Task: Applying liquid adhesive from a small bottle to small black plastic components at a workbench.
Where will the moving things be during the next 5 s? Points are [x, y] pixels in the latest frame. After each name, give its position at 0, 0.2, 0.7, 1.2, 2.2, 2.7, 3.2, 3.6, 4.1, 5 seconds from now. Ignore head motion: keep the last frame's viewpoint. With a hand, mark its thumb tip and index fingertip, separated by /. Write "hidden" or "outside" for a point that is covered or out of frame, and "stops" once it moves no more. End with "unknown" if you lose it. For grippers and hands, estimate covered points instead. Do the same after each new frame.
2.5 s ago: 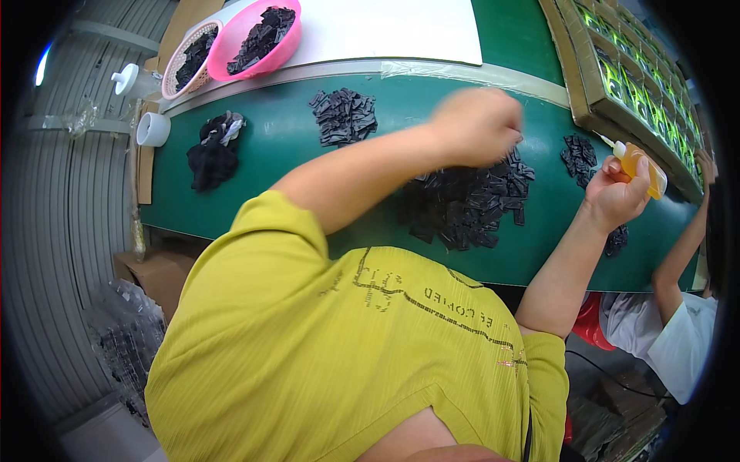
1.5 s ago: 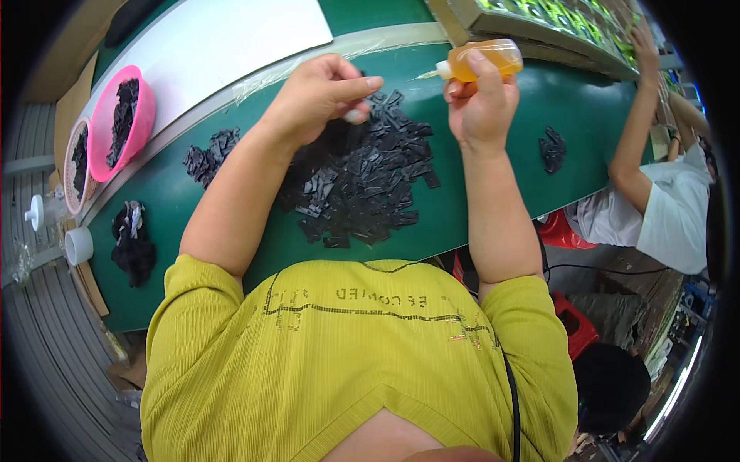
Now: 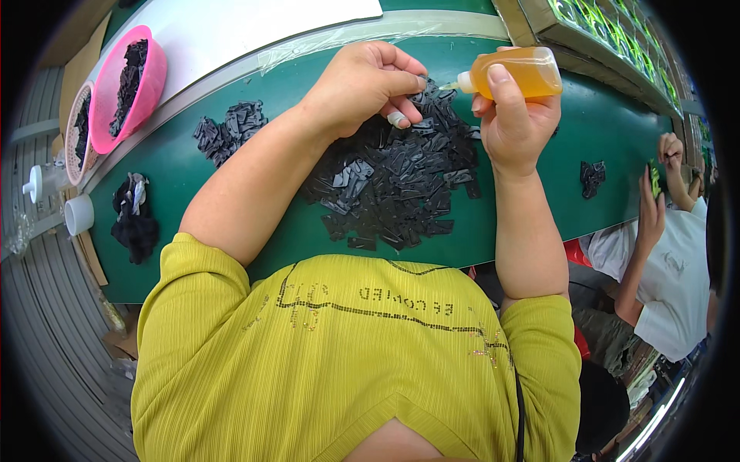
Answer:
squeeze bottle of amber glue: [513, 74] [502, 75] [493, 73] [546, 85] [549, 89] [541, 82] [532, 82] [504, 73] [504, 72] [491, 76]
small black plastic piece: hidden hidden hidden hidden hidden [247, 99] [397, 76] [419, 89] stops
left hand: [422, 83]/[419, 77] [423, 84]/[419, 77] [426, 84]/[423, 78] [430, 71]/[429, 58] [235, 112]/[229, 98] [236, 105]/[231, 98] [396, 71]/[403, 62] [415, 90]/[420, 82] stops
right hand: [499, 69]/[503, 54] [486, 71]/[489, 53] [468, 74]/[485, 55] [538, 85]/[533, 62] [547, 86]/[538, 62] [541, 78]/[531, 56] [526, 76]/[522, 55] [487, 66]/[493, 53] [483, 67]/[491, 58] [465, 77]/[480, 58]

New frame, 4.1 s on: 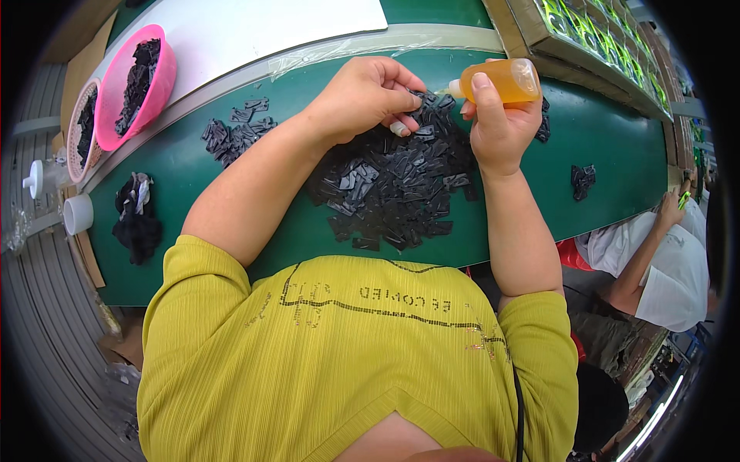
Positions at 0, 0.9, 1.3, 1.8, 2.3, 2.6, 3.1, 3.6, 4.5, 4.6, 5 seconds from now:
squeeze bottle of amber glue: [498, 82] [486, 86] [479, 82] [522, 86] [628, 140] [628, 137] [602, 109] [583, 96] [562, 99] [555, 98] [517, 98]
small black plastic piece: [419, 98] [419, 98] [421, 95] [396, 94] [495, 79] hidden hidden hidden hidden hidden hidden
small black plastic piece: hidden hidden hidden hidden hidden hidden hidden hidden [341, 61] [413, 80] [427, 102]
left hand: [417, 101]/[419, 92] [419, 98]/[417, 90] [417, 93]/[418, 88] [394, 89]/[396, 81] [497, 73]/[492, 66] [533, 81]/[531, 77] [338, 105]/[322, 66] [258, 120]/[241, 89] [335, 64]/[342, 47] [405, 77]/[412, 68] [428, 104]/[429, 96]
right hand: [480, 78]/[487, 69] [463, 87]/[477, 69] [456, 82]/[471, 64] [512, 78]/[512, 72] [634, 140]/[628, 122] [634, 136]/[627, 115] [612, 109]/[602, 92] [590, 91]/[580, 77] [565, 95]/[560, 79] [555, 91]/[552, 75] [500, 92]/[511, 73]

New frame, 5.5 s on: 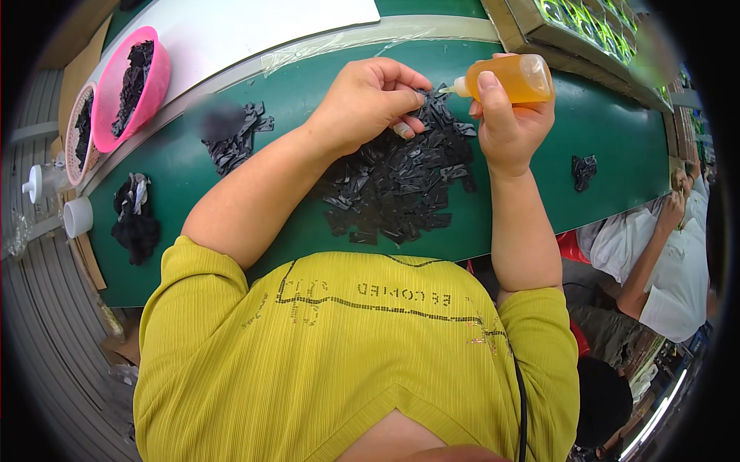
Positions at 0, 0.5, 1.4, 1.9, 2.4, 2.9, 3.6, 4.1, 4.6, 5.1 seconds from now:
squeeze bottle of amber glue: [506, 80] [525, 79] [487, 81] [609, 105] [586, 89] [567, 82] [531, 84] [500, 85] [497, 82] [503, 90]
small black plastic piece: [422, 97] [422, 96] [423, 98] [497, 73] hidden hidden hidden hidden hidden hidden
left hand: [420, 97]/[426, 90] [423, 97]/[428, 91] [424, 95]/[426, 90] [505, 73]/[498, 60] [331, 112]/[325, 95] [261, 123]/[251, 121] [405, 98]/[406, 85] [410, 111]/[410, 103] [412, 111]/[412, 103] [412, 105]/[412, 101]
right hand: [482, 76]/[499, 61] [504, 73]/[511, 60] [468, 85]/[483, 60] [625, 113]/[614, 93] [596, 84]/[577, 65] [560, 69]/[560, 69] [516, 77]/[518, 60] [482, 82]/[490, 62] [472, 83]/[486, 62] [488, 90]/[490, 66]

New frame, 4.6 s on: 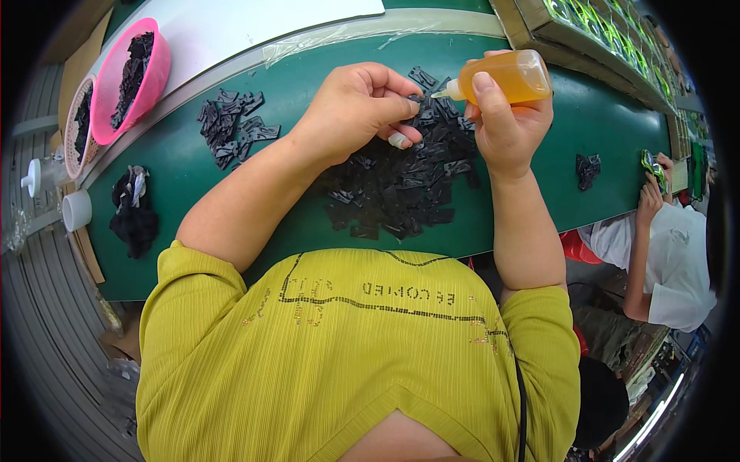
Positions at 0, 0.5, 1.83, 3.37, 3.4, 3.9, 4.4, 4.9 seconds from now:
squeeze bottle of amber glue: [503, 79] [509, 86] [609, 96] [520, 73] [517, 75] [513, 76] [529, 79] [503, 83]
left hand: [416, 106]/[416, 97] [416, 100]/[416, 96] [514, 76]/[503, 47] [426, 95]/[422, 80] [426, 95]/[422, 81] [425, 101]/[424, 87] [427, 102]/[423, 88] [424, 96]/[419, 86]
right hand: [478, 79]/[492, 58] [494, 86]/[496, 62] [616, 95]/[602, 77] [507, 70]/[512, 55] [503, 70]/[508, 55] [491, 73]/[502, 60] [512, 72]/[515, 59] [478, 89]/[493, 60]

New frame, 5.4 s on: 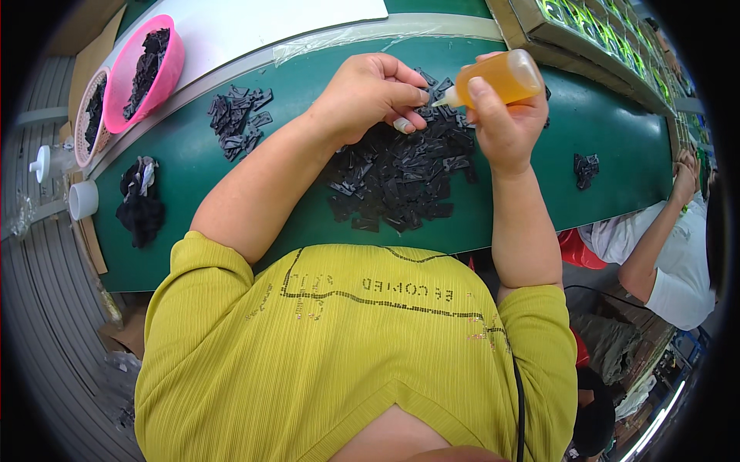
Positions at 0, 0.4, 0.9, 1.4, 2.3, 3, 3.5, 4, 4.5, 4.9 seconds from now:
squeeze bottle of amber glue: [496, 81] [636, 135] [608, 105] [600, 105] [569, 189] [556, 197] [555, 193] [554, 193] [555, 196] [559, 201]
small black plastic piece: [425, 96] [476, 78] hidden hidden hidden hidden hidden hidden hidden hidden
small black plastic piece: hidden hidden hidden hidden [475, 161] [468, 174] [467, 175] [467, 176] [466, 179] [474, 169]
left hand: [425, 95]/[421, 87] [481, 77]/[478, 68] [487, 68]/[480, 61] [465, 156]/[472, 145] [479, 154]/[482, 148] [466, 179]/[477, 163] [465, 179]/[475, 164] [465, 179]/[475, 164] [465, 182]/[475, 167] [470, 174]/[477, 159]
right hand: [482, 82]/[493, 58] [644, 135]/[636, 115] [612, 101]/[601, 86] [610, 103]/[601, 89] [568, 189]/[572, 170] [554, 196]/[557, 180] [553, 192]/[558, 179] [554, 193]/[556, 178] [555, 197]/[557, 182] [555, 196]/[561, 181]

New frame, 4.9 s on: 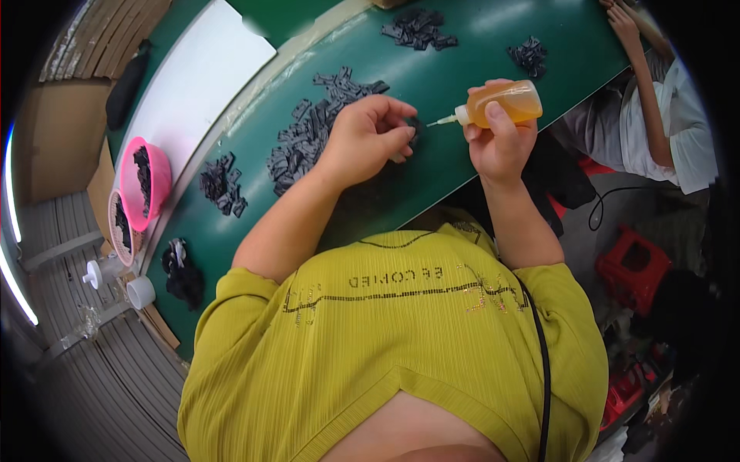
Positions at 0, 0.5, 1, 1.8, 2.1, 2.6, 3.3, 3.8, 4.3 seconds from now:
squeeze bottle of amber glue: [503, 104] [489, 114] [484, 108] [480, 123] [489, 118] [531, 145] [522, 137] [529, 129] [500, 96]
small black plastic piece: [414, 127] [418, 134] [420, 131] [417, 131] [418, 128] [482, 87] hidden hidden hidden
small black plastic piece: hidden hidden hidden hidden hidden hidden hidden [355, 72] [417, 118]
left hand: [411, 133]/[412, 117] [416, 138]/[417, 123] [416, 135]/[418, 121] [414, 133]/[413, 121] [415, 130]/[414, 117] [479, 83]/[474, 72] [354, 83]/[331, 83] [356, 86]/[343, 86] [417, 124]/[419, 110]
right hand: [493, 102]/[493, 85] [467, 114]/[480, 96] [460, 111]/[475, 93] [454, 133]/[466, 107] [469, 121]/[478, 99] [521, 149]/[525, 125] [516, 141]/[518, 117] [524, 130]/[525, 111] [491, 96]/[491, 76]

